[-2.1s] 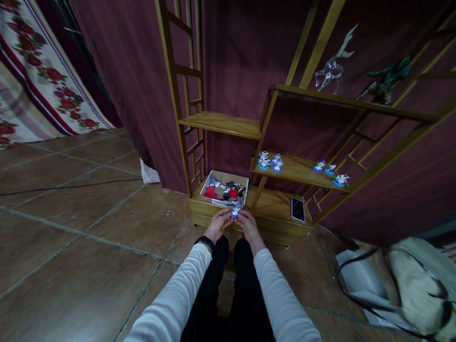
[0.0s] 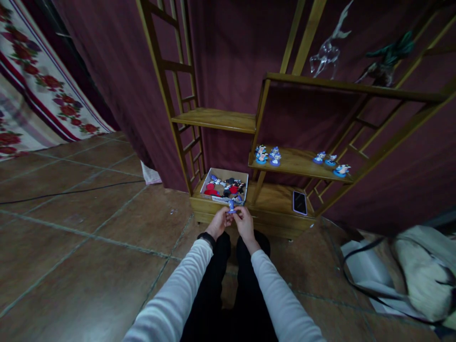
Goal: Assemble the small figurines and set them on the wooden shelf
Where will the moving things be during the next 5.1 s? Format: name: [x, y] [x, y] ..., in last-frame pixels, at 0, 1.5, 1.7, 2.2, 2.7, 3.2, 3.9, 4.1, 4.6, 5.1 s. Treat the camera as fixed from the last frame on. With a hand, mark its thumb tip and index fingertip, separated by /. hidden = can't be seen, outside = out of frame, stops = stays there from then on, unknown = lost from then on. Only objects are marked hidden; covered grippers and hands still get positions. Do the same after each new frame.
purple and white figurine: [232, 206] [232, 209] [232, 209] [234, 208] [235, 207] [235, 204] [239, 208] [239, 208] [241, 207] [236, 205]
left hand: [230, 211]/[232, 213] [232, 213]/[232, 214] [232, 213]/[232, 214] [235, 212]/[236, 209] [235, 212]/[234, 207] [236, 213]/[234, 209] [238, 217]/[239, 205] stops

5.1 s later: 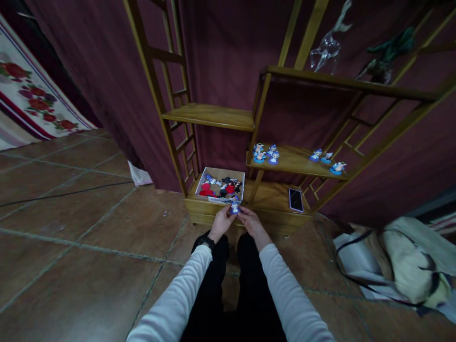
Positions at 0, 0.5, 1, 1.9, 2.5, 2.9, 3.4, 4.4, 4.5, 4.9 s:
purple and white figurine: [234, 206] [235, 206] [236, 206] [234, 206] [233, 206] [235, 209] [235, 212] [237, 216] stops
left hand: [237, 216]/[236, 206] [237, 214]/[231, 209] [235, 213]/[233, 208] [233, 211]/[234, 208] [236, 213]/[234, 207] [238, 216]/[235, 209] [234, 212]/[233, 211] [234, 216]/[232, 213] stops

